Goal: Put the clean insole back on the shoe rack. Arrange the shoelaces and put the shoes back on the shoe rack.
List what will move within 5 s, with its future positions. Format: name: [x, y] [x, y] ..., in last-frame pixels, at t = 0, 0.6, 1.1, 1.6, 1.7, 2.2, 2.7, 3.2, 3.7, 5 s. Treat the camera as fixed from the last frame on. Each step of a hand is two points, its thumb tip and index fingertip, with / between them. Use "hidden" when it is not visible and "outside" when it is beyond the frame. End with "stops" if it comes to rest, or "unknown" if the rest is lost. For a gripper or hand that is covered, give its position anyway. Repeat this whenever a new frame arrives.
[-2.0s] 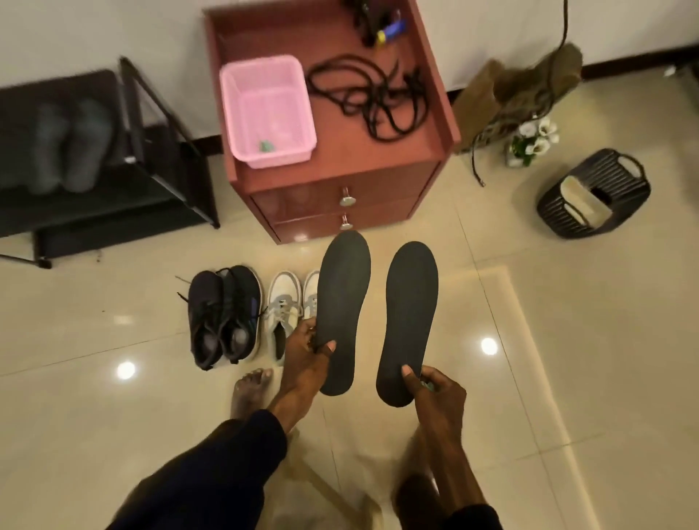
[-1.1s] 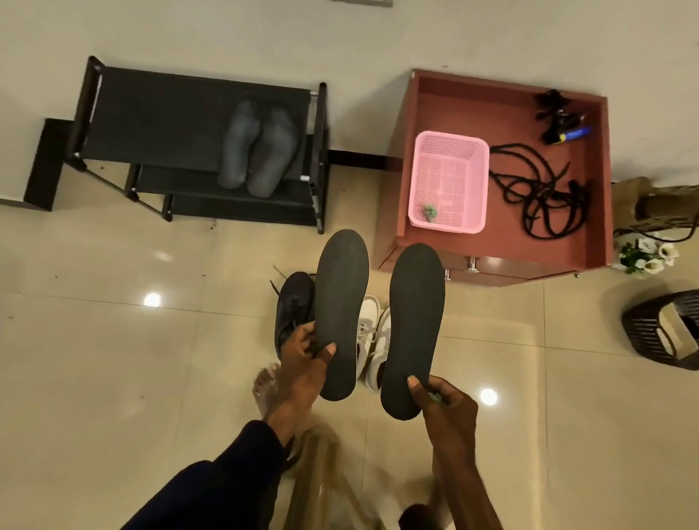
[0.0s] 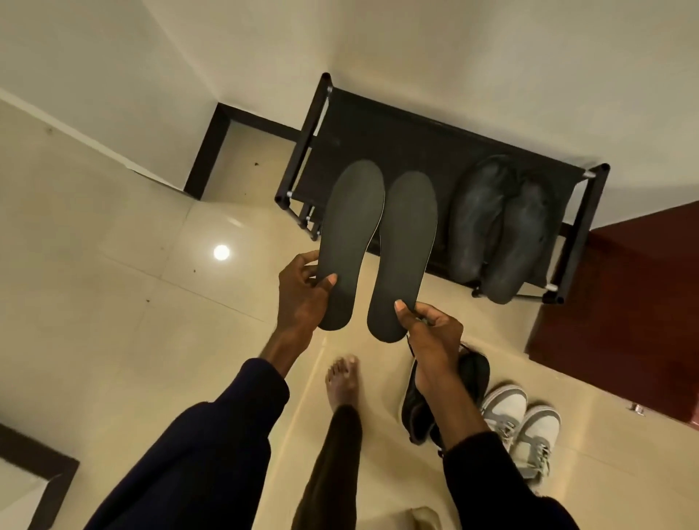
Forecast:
dark grey insole: [347, 243] [356, 184] [350, 177] [340, 163] [340, 163] [340, 163] [340, 163] [340, 163] [340, 163] hidden
dark grey insole: [404, 255] [405, 191] [405, 194] [405, 194] [405, 194] [405, 194] [405, 194] [405, 194] [405, 194] hidden
small green scrap: hidden hidden [435, 272] [515, 396] [537, 429] outside outside outside outside hidden
left hand: [336, 272]/[322, 250] [345, 203]/[334, 183] [348, 217]/[324, 194] [447, 356]/[445, 344] [478, 396]/[473, 382] [544, 490]/[542, 479] outside/[633, 526] outside outside [544, 475]/[561, 480]
right hand: [397, 299]/[402, 298] [399, 230]/[409, 236] [418, 256]/[423, 255] [495, 381]/[497, 381] [523, 417]/[521, 415] outside/[618, 527] outside outside outside [585, 503]/[576, 485]

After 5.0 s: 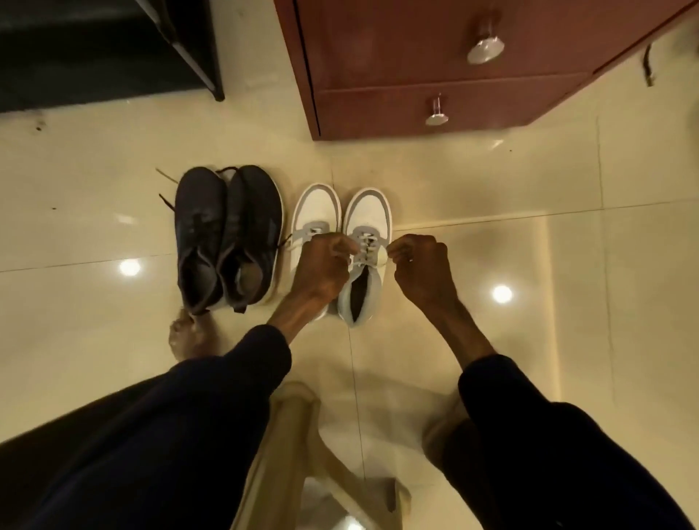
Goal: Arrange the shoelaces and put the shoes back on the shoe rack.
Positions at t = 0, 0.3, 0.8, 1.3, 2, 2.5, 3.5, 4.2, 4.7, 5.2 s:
white and grey sneaker: [312, 238] [312, 238] [312, 238] [312, 238] [312, 238] [312, 238] [312, 238] [312, 238] [312, 238] [315, 255]
white and grey sneaker: [364, 255] [365, 254] [367, 275] [369, 281] stops
left hand: [347, 258]/[361, 250] [355, 269]/[357, 266] [349, 291]/[350, 294] [361, 276]/[361, 288] [366, 269]/[371, 265] [374, 278]/[369, 263] [375, 275]/[370, 271] [360, 264]/[355, 272] [331, 260]/[330, 261] [302, 251]/[309, 242]
right hand: [407, 265]/[390, 249] [380, 278]/[376, 264] [390, 300]/[388, 300] [394, 286]/[400, 302] [387, 275]/[387, 264] [378, 276]/[396, 269] [373, 277]/[375, 275] [386, 285]/[388, 284] [402, 291]/[408, 281] [338, 258]/[334, 256]

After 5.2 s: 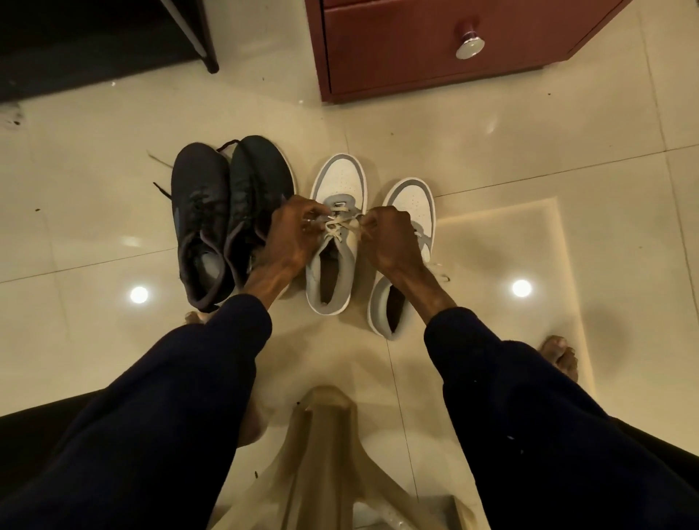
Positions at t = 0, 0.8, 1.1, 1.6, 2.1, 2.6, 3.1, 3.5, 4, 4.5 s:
left hand: [320, 226]/[328, 214] [306, 229]/[308, 232] [308, 217]/[314, 224] [314, 220]/[320, 223] [309, 213]/[314, 214] [319, 211]/[325, 206] [324, 217]/[315, 199] [322, 210]/[319, 207] stops
right hand: [363, 230]/[358, 230] [367, 217]/[381, 236] [374, 193]/[392, 227] [339, 254]/[342, 245] [351, 246]/[347, 254] [345, 203]/[332, 202] [333, 211]/[341, 201] [321, 211]/[337, 200] [325, 217]/[327, 204] [320, 215]/[330, 210]

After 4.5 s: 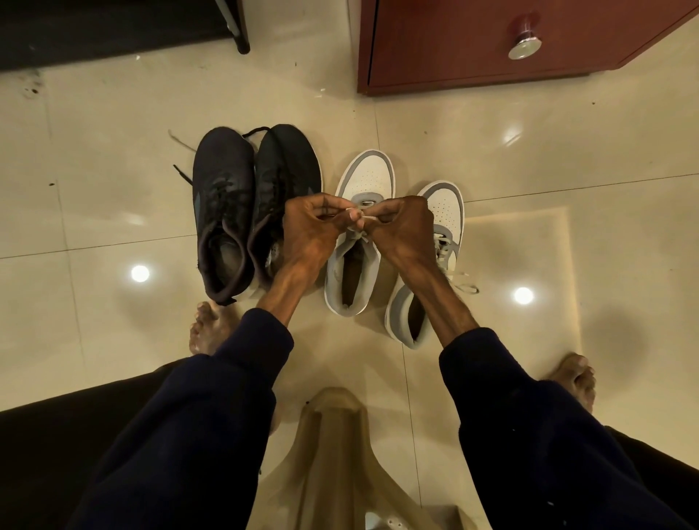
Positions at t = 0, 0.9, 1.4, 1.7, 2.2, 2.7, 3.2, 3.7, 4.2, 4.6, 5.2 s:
white and grey sneaker: [357, 233] [358, 233] [360, 232] [360, 231] [359, 228] [328, 205] outside outside outside outside outside
white and grey sneaker: [426, 263] [426, 263] [426, 263] [428, 263] [427, 259] [422, 208] [72, 3] outside outside outside outside
left hand: [355, 211]/[351, 209] [341, 209]/[339, 200] [327, 224]/[312, 208] [366, 309]/[352, 298] [357, 324]/[349, 309] [315, 336]/[321, 311] outside outside outside outside [191, 202]/[203, 196]
right hand: [353, 214]/[362, 210] [380, 210]/[383, 211] [416, 256]/[421, 249] [409, 334]/[421, 327] [396, 354]/[415, 331] [410, 356]/[408, 335] [52, 214]/[33, 174] outside outside outside [277, 202]/[273, 195]

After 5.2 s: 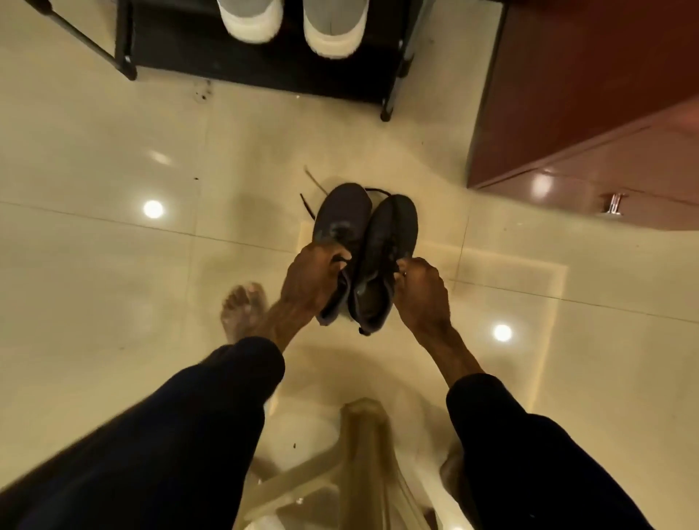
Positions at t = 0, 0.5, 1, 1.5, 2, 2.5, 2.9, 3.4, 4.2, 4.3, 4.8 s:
black sneaker: [383, 262] [389, 266] [395, 324] stops
left hand: [341, 262]/[349, 258] [379, 279]/[376, 266] [384, 324]/[392, 314] [384, 321]/[385, 321] [385, 317]/[387, 321] [378, 325]/[382, 327] [381, 310]/[387, 320] [388, 309]/[392, 304] [395, 316]/[395, 302] [395, 313]/[392, 304] [398, 319]/[395, 314]
right hand: [400, 277]/[396, 269] [396, 287]/[399, 264] [413, 333]/[410, 334] [437, 335]/[430, 330] [446, 337]/[438, 313] [408, 324]/[404, 324] [434, 313]/[429, 332] [424, 312]/[412, 303] [405, 322]/[415, 306] [404, 320]/[418, 303] [404, 319]/[397, 317]

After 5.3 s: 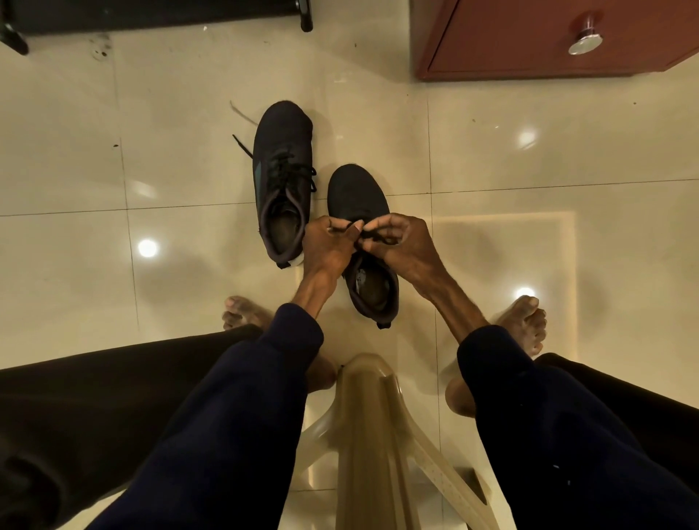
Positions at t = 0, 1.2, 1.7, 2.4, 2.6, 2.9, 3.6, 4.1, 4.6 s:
black sneaker: [283, 182] [283, 182] [283, 192] [282, 217] [275, 213] [271, 201] [268, 198] [280, 200] [278, 201]
left hand: [358, 223]/[357, 228] [262, 205]/[265, 198] [301, 176]/[288, 172] [270, 190]/[261, 186] [251, 194]/[255, 181] [258, 205]/[258, 203] [209, 142]/[229, 164] [263, 171]/[266, 158] [275, 178]/[265, 153]
right hand: [366, 244]/[369, 228] [367, 201]/[358, 195] [304, 186]/[302, 185] [307, 203]/[297, 209] [292, 194]/[282, 197] [294, 182]/[291, 190] [295, 118]/[297, 150] [291, 160]/[281, 154] [289, 167]/[290, 149]

